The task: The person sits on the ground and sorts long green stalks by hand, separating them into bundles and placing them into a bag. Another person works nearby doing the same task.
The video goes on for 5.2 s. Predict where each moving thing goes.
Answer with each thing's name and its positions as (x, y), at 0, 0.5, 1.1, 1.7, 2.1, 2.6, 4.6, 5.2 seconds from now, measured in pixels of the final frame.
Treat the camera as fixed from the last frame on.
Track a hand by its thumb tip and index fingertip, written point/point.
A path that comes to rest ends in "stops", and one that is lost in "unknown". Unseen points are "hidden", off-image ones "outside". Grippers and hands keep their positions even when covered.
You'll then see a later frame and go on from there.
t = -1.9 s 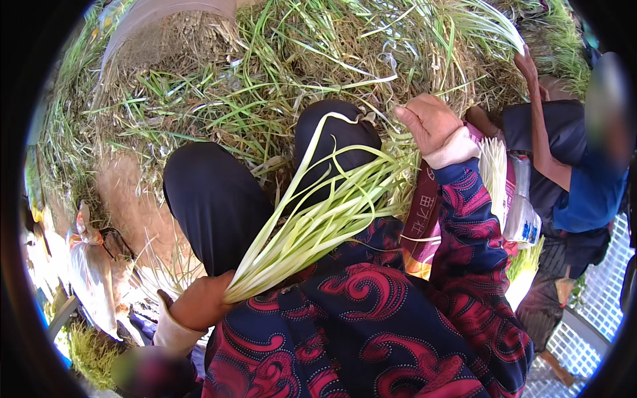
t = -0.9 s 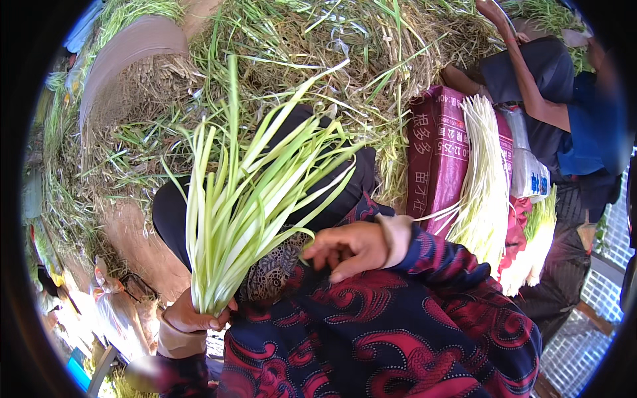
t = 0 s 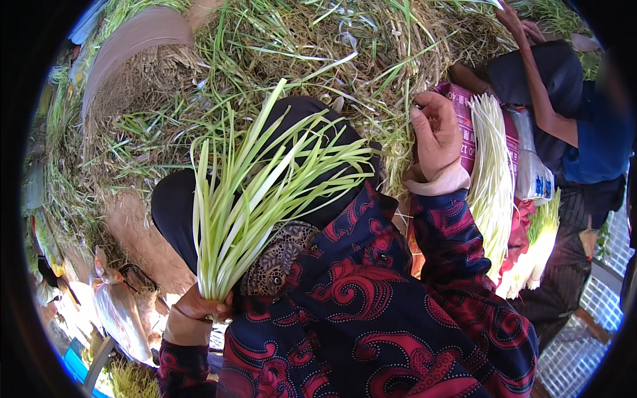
right hand: (409, 114)/(412, 103) (311, 177)/(295, 173) (308, 206)/(306, 197) (308, 193)/(311, 192) (422, 155)/(423, 146) (357, 134)/(359, 130) (321, 162)/(323, 151) (384, 143)/(387, 124)

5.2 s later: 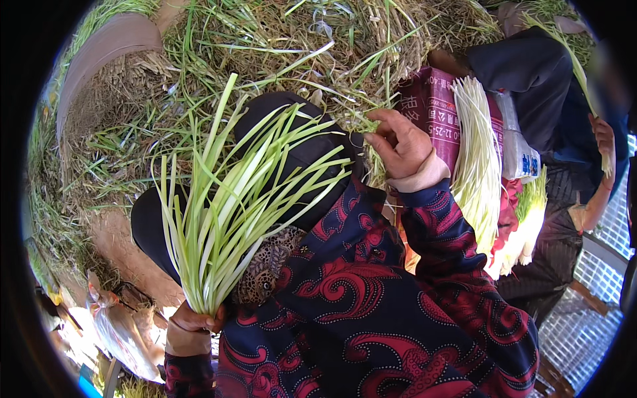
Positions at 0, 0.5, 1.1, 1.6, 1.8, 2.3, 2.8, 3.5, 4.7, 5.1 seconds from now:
bunch of long pale green stalks: (231, 209) (234, 216) (235, 214) (234, 215) (236, 218) (231, 219) (240, 220) (241, 225) (212, 288) (228, 273)
left hand: (212, 323)/(220, 315) (215, 321)/(221, 303) (213, 323)/(219, 314) (215, 324)/(220, 314) (218, 324)/(223, 304) (221, 324)/(226, 307) (226, 324)/(232, 306) (229, 322)/(234, 311) (233, 349)/(226, 338) (237, 348)/(228, 334)
right hand: (368, 137)/(371, 117) (366, 109)/(373, 112) (332, 134)/(332, 128) (353, 173)/(351, 157) (358, 148)/(363, 146) (286, 132)/(271, 118) (311, 90)/(308, 79) (337, 96)/(341, 89) (225, 252)/(203, 244) (223, 189)/(222, 188)

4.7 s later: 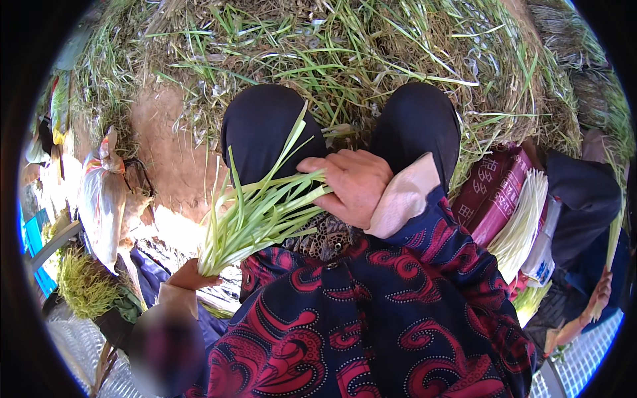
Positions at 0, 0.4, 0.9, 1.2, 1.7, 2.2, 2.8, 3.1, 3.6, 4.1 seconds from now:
bunch of long pale green stalks: (254, 214) (263, 209) (264, 208) (272, 168) (298, 155) (280, 142) (380, 135) (450, 140) (411, 119) (406, 131)
left hand: (220, 283)/(218, 269) (225, 285)/(222, 266) (225, 283)/(223, 266) (236, 273)/(232, 248) (275, 261)/(271, 240) (272, 246)/(266, 212) (303, 258)/(303, 193) (318, 241)/(324, 204) (340, 219)/(337, 194) (287, 180)/(290, 168)
right hand: (320, 188)/(308, 166) (351, 133)/(353, 131) (340, 166)/(327, 153) (377, 199)/(357, 182) (295, 248)/(270, 236) (317, 242)/(303, 227) (374, 132)/(363, 106) (533, 76)/(506, 52) (477, 160)/(474, 150) (417, 212)/(426, 187)

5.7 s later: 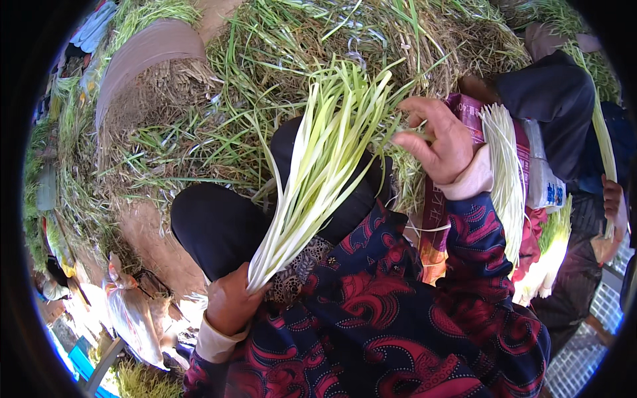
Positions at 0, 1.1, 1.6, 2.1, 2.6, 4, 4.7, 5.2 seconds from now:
bunch of long pale green stalks: (314, 179) (307, 196) (308, 193) (307, 189) (306, 189) (295, 198) (292, 200) (290, 197)
right hand: (396, 136)/(404, 112) (326, 208)/(316, 194) (329, 210)/(315, 204) (310, 229)/(304, 221) (418, 114)/(420, 106) (290, 189)/(289, 180) (291, 194)/(282, 184) (288, 191)/(285, 185)

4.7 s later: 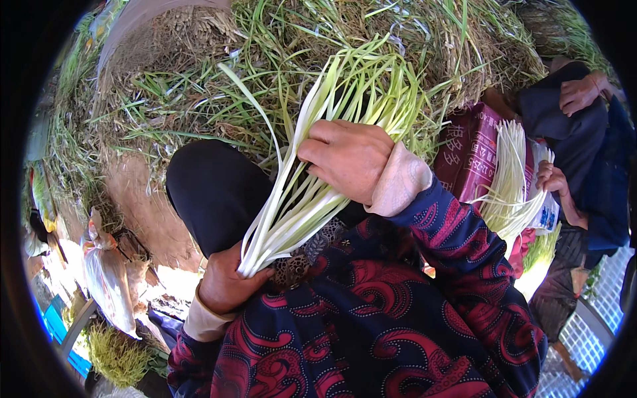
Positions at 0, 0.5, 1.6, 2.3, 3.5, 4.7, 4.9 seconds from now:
bunch of long pale green stalks: (314, 174) (312, 170) (260, 147) (276, 170) (293, 183) stops
left hand: (270, 273)/(263, 240) (269, 271)/(262, 241) (209, 301)/(213, 269) (244, 299)/(244, 281) (251, 296)/(254, 276) (254, 293)/(259, 271) (254, 293)/(259, 270)
right hand: (316, 168)/(310, 155) (314, 164)/(311, 157) (370, 167)/(325, 146) (347, 177)/(341, 150) (345, 239)/(334, 228) (322, 188)/(303, 182) (331, 196)/(308, 192)

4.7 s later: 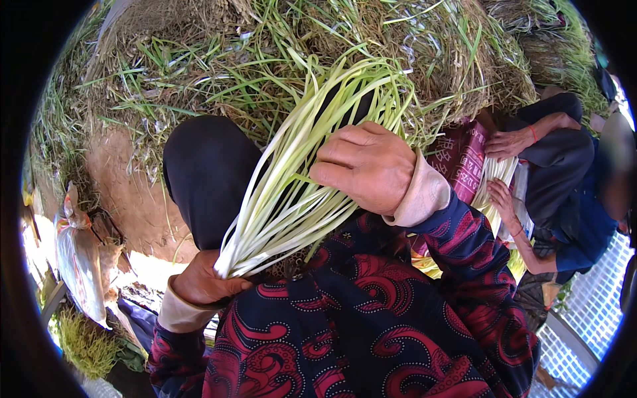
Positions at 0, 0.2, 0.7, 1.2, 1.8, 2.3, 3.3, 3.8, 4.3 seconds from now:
bunch of long pale green stalks: (304, 174) (305, 173) (316, 162) (317, 169) (316, 169) (315, 168) (313, 172) (318, 169) (306, 173)
left hand: (250, 286)/(255, 262) (249, 286)/(255, 261) (255, 283)/(256, 258) (254, 284)/(256, 263) (255, 285)/(257, 263) (257, 283)/(259, 261) (256, 283)/(260, 260) (256, 281)/(260, 259) (240, 282)/(241, 265)
right hand: (339, 180)/(324, 171) (348, 188)/(328, 181) (339, 208)/(335, 203) (407, 134)/(408, 123) (347, 178)/(331, 170) (343, 194)/(332, 187) (346, 171)/(339, 160) (320, 215)/(305, 205) (494, 124)/(495, 120)

